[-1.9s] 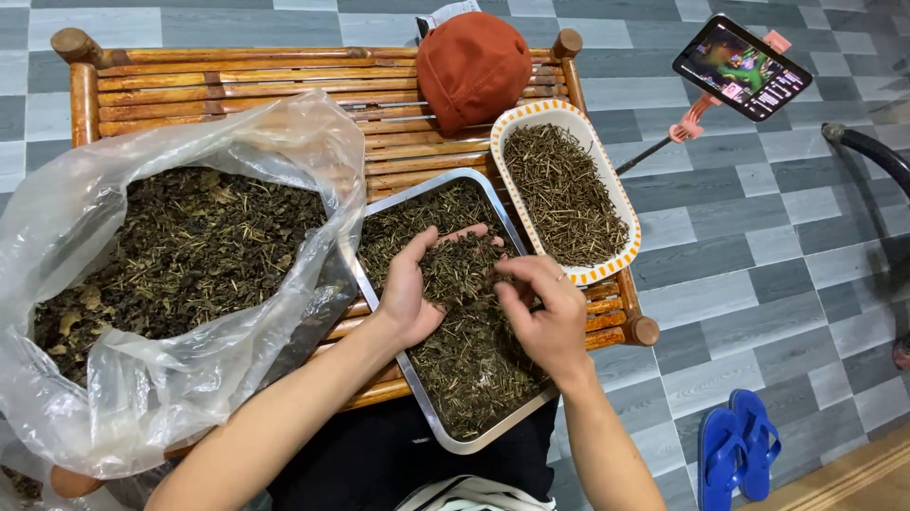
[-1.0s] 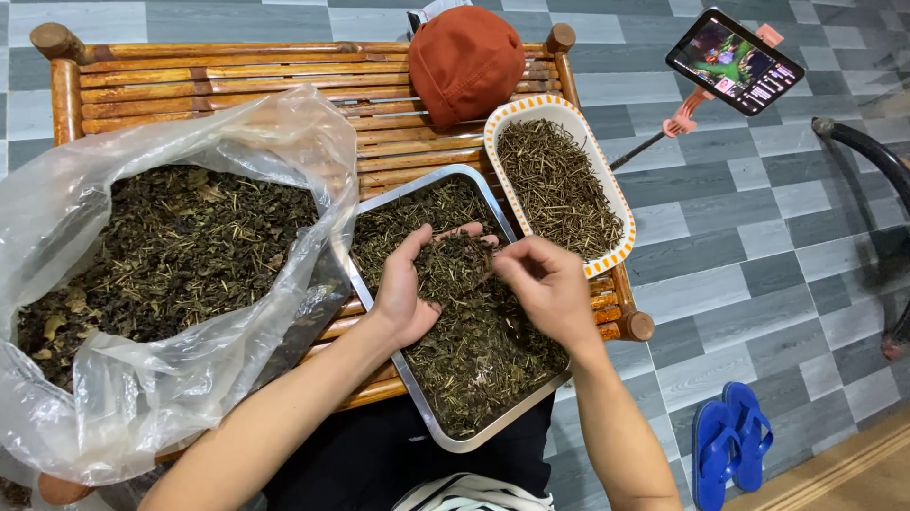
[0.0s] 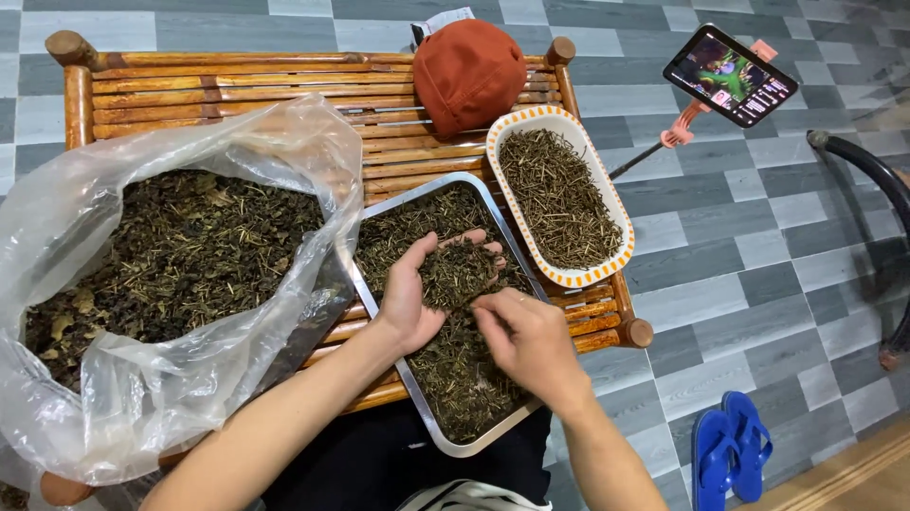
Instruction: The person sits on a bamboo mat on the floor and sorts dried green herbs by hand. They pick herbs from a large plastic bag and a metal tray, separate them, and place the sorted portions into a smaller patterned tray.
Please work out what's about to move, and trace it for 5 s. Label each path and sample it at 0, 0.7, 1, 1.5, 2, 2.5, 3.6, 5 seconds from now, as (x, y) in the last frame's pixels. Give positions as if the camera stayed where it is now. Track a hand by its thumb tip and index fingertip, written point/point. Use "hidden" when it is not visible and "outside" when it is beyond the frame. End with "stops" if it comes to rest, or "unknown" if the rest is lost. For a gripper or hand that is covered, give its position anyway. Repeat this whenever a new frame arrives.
rectangular metal tray: (458, 309) (458, 309) (458, 309) (458, 309) (458, 309) (458, 309) (472, 316) (448, 329)
handful of dried herbs: (456, 273) (461, 272) (465, 276) (468, 281) (472, 287) hidden hidden hidden
left hand: (433, 235)/(483, 231) (453, 240)/(491, 243) (461, 243)/(499, 249) (455, 242)/(500, 242) (469, 254)/(495, 253) (492, 263)/(495, 273) (514, 289)/(508, 283) (502, 359)/(491, 258)
right hand: (476, 310)/(471, 311) (455, 307)/(458, 283) (471, 300)/(474, 296) (502, 295)/(496, 275) (506, 312)/(485, 296) (558, 256)/(561, 232) (591, 335)/(575, 328) (541, 397)/(548, 346)

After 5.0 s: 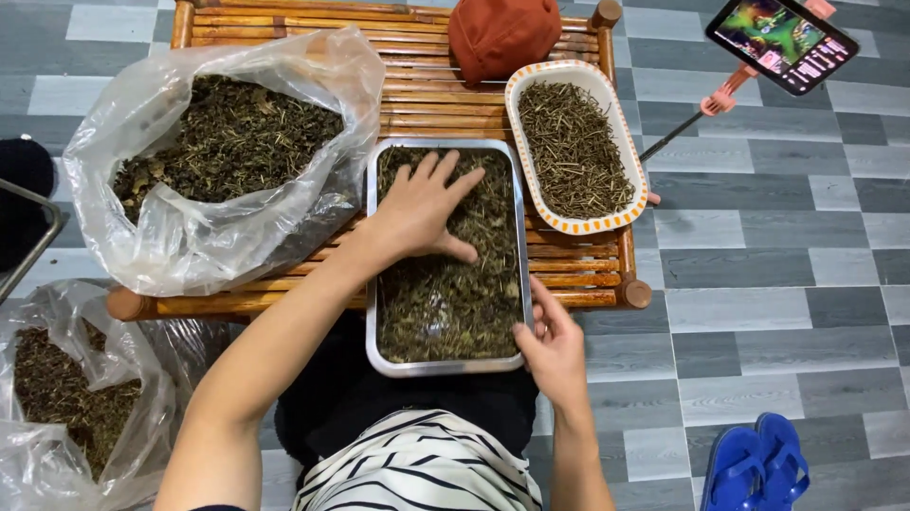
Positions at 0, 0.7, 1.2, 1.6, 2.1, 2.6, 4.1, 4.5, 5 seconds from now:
rectangular metal tray: (448, 257) (442, 267) (444, 264) (443, 232) stops
left hand: (474, 265)/(479, 174) (455, 280)/(479, 245) (452, 273)/(469, 221) (407, 268)/(402, 217) (384, 253)/(390, 219) (386, 227)/(416, 208) (380, 235)/(399, 212) (377, 233)/(400, 213) (373, 230)/(399, 209)
right hand: (519, 326)/(535, 281) (508, 343)/(528, 293) (516, 312)/(524, 279) (512, 258)/(530, 224) (428, 231)/(447, 206) (386, 223)/(384, 225) (426, 230)/(415, 223) (428, 236)/(411, 234) (422, 226)/(422, 230)

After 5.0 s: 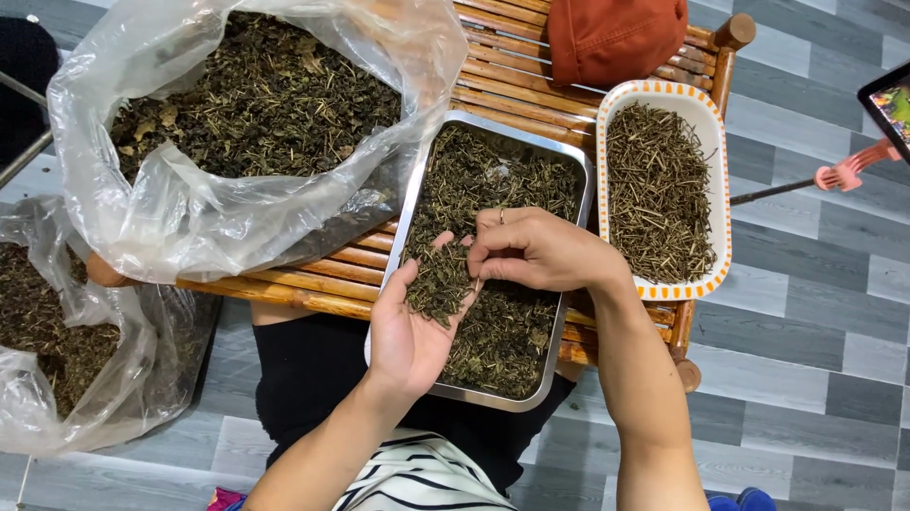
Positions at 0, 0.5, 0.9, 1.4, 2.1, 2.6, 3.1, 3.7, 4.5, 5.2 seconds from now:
handful of dried herbs: (439, 282) (446, 285) (449, 284) (447, 285) (451, 286) (453, 287) (466, 268) (458, 296) (477, 306) (488, 314)
left hand: (412, 259)/(445, 234) (421, 264)/(451, 238) (426, 265)/(453, 236) (424, 269)/(452, 236) (429, 271)/(458, 238) (431, 272)/(462, 239) (435, 247)/(475, 212) (425, 275)/(468, 244) (457, 286)/(494, 257) (470, 289)/(495, 264)
right hand: (473, 274)/(471, 279) (478, 231)/(489, 243) (477, 223)/(494, 235) (502, 202)/(508, 219) (508, 183)/(510, 213) (584, 140)/(557, 155) (731, 134)/(642, 124) (486, 316)/(497, 262) (509, 296)/(507, 293) (516, 316)/(519, 317)

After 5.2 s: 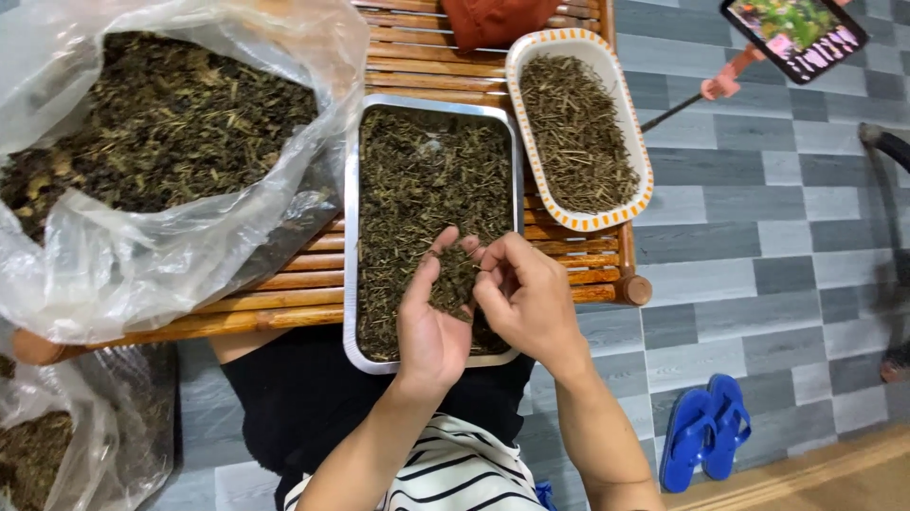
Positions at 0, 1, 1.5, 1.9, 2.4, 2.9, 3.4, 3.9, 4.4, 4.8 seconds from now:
handful of dried herbs: hidden hidden hidden (440, 254) (434, 273) stops
left hand: (432, 261)/(449, 233) (379, 266)/(420, 211) (368, 268)/(388, 204) (373, 252)/(407, 209) (394, 249)/(426, 213) (402, 256)/(429, 219) (401, 256)/(432, 220) (396, 254)/(428, 217) stops
right hand: (482, 274)/(484, 273) (525, 203)/(526, 175) (445, 271)/(435, 219) (434, 274)/(413, 231) (480, 269)/(464, 252) (441, 288)/(422, 276) (442, 289)/(430, 289) (455, 268)/(446, 266) (454, 269)/(448, 264) (476, 253)/(470, 241)

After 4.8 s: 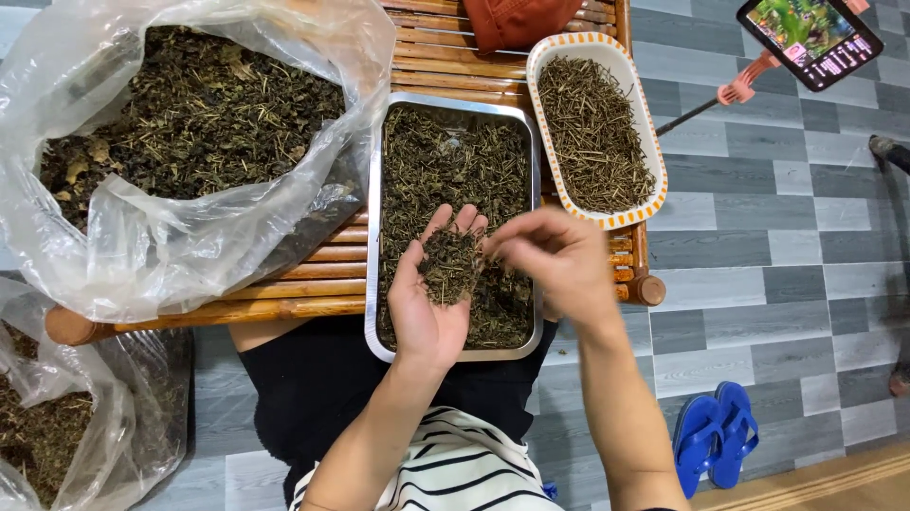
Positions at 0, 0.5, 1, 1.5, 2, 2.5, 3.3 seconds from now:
handful of dried herbs: (449, 264) (450, 263) (456, 267) (457, 268) (462, 274) (467, 284) (471, 283)
thin dried herb stem: hidden hidden hidden (466, 231) (464, 236) (472, 246) (485, 254)
left hand: (415, 242)/(444, 209) (416, 240)/(447, 205) (420, 248)/(439, 227) (421, 242)/(451, 211) (441, 244)/(458, 224) (466, 247)/(465, 240) (456, 242)/(470, 250)
right hand: (496, 244)/(491, 232) (635, 132)/(631, 109) (467, 226)/(451, 217) (480, 225)/(480, 230) (480, 230)/(482, 234) (478, 239)/(476, 250) (498, 244)/(494, 252)

